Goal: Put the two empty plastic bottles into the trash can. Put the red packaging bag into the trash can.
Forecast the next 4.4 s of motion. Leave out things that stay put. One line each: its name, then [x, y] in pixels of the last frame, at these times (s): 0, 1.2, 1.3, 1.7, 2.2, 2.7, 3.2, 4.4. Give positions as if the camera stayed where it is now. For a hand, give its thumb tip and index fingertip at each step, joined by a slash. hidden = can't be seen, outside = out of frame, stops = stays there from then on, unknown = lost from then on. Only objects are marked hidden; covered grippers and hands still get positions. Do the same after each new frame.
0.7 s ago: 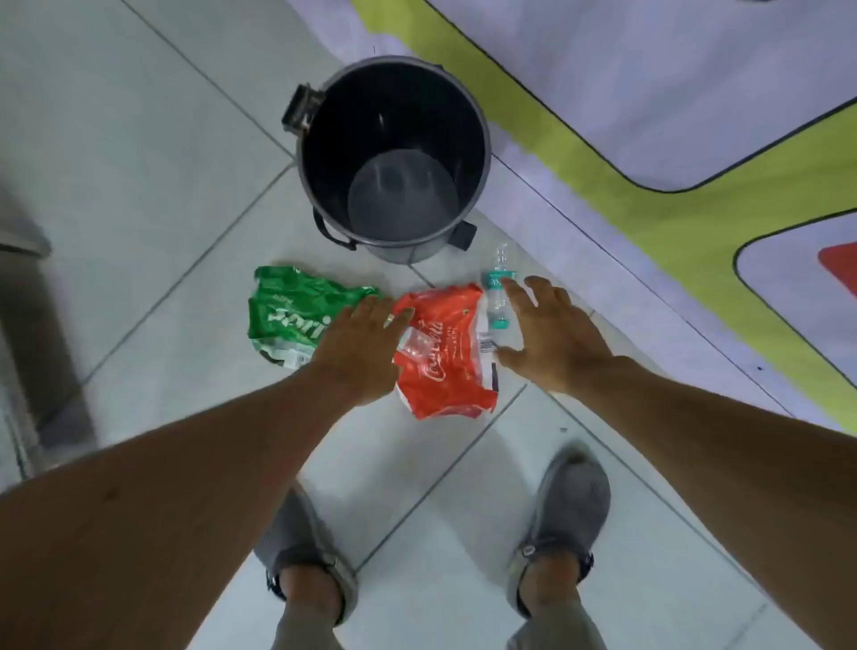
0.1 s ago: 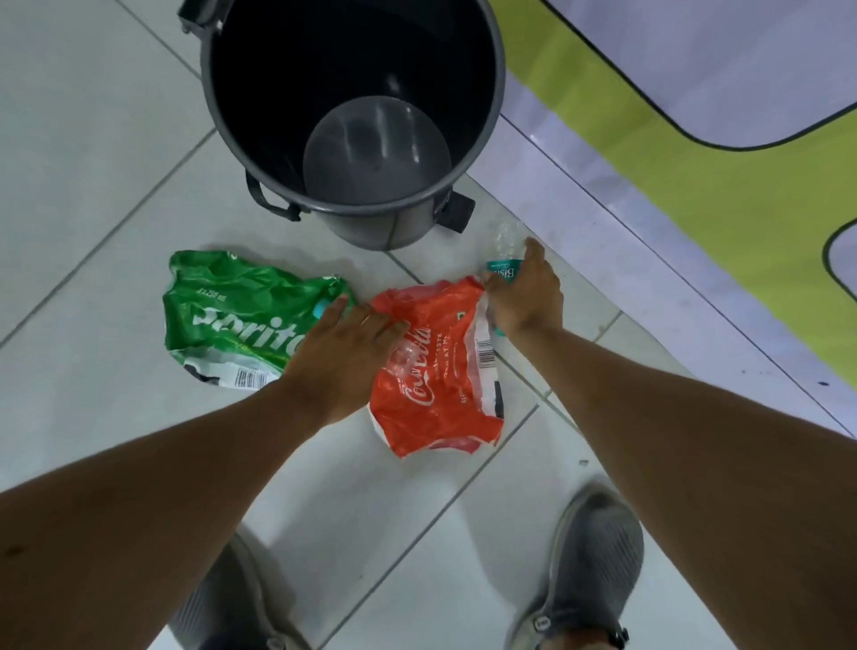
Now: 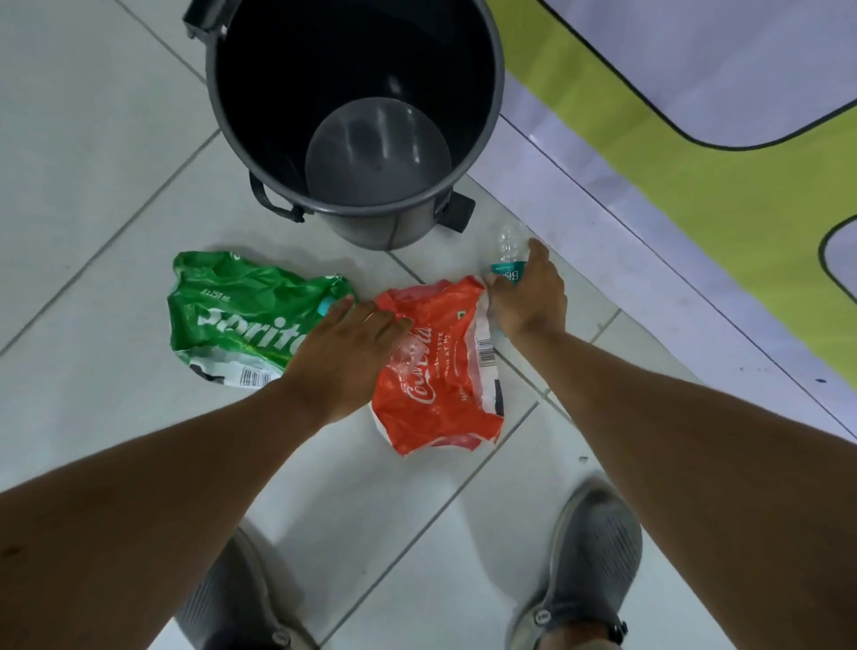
clear plastic bottle with teal cap: [375, 332] [359, 166] [358, 169] [376, 181] [376, 181] [376, 181] [376, 181] hidden
clear plastic bottle with teal cap: [509, 272] [418, 86] [412, 88] [371, 123] [371, 123] [371, 123] [371, 123] hidden
red Coca-Cola packaging bag: [438, 365] [438, 365] [438, 365] [438, 365] [438, 365] [430, 365] [434, 397] [380, 63]
left hand: [379, 359]/[401, 323] [351, 26]/[322, 89] [349, 18]/[314, 86] [191, 55]/[199, 77] [394, 455]/[380, 388] [466, 432]/[407, 356] [429, 436]/[416, 388] [302, 146]/[319, 82]
right hand: [491, 270]/[531, 240] [371, 41]/[415, 39] [364, 39]/[414, 41] [426, 102]/[479, 64] [458, 423]/[466, 347] [452, 382]/[439, 307] [474, 384]/[473, 354] [452, 82]/[414, 60]

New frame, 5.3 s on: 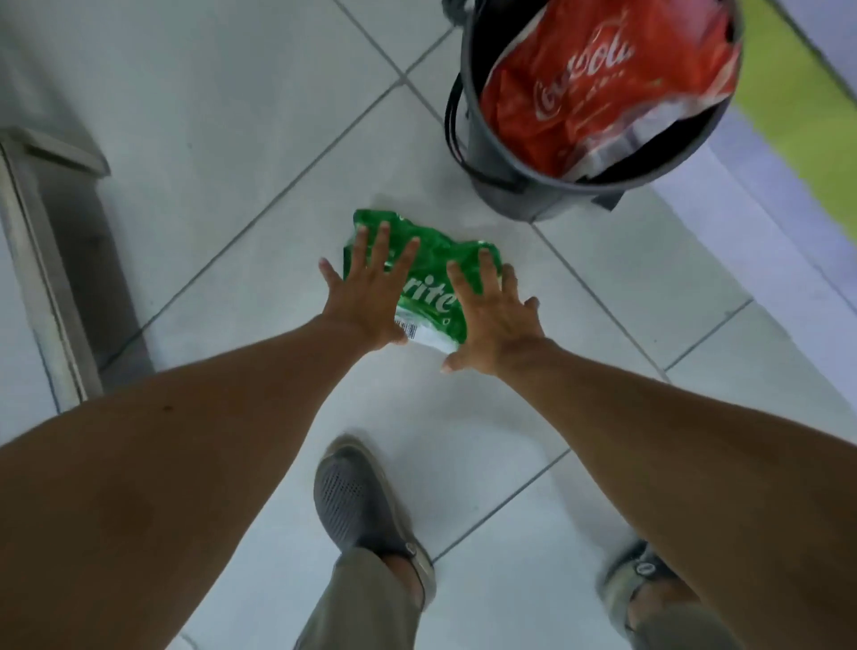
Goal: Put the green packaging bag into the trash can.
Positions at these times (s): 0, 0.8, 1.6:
green Sprite packaging bag: [422, 279] [522, 196] [595, 76]
left hand: [408, 339]/[410, 238] [517, 290]/[470, 179] [566, 143]/[532, 77]
right hand: [446, 371]/[457, 265] [604, 288]/[588, 219] [619, 173]/[629, 114]

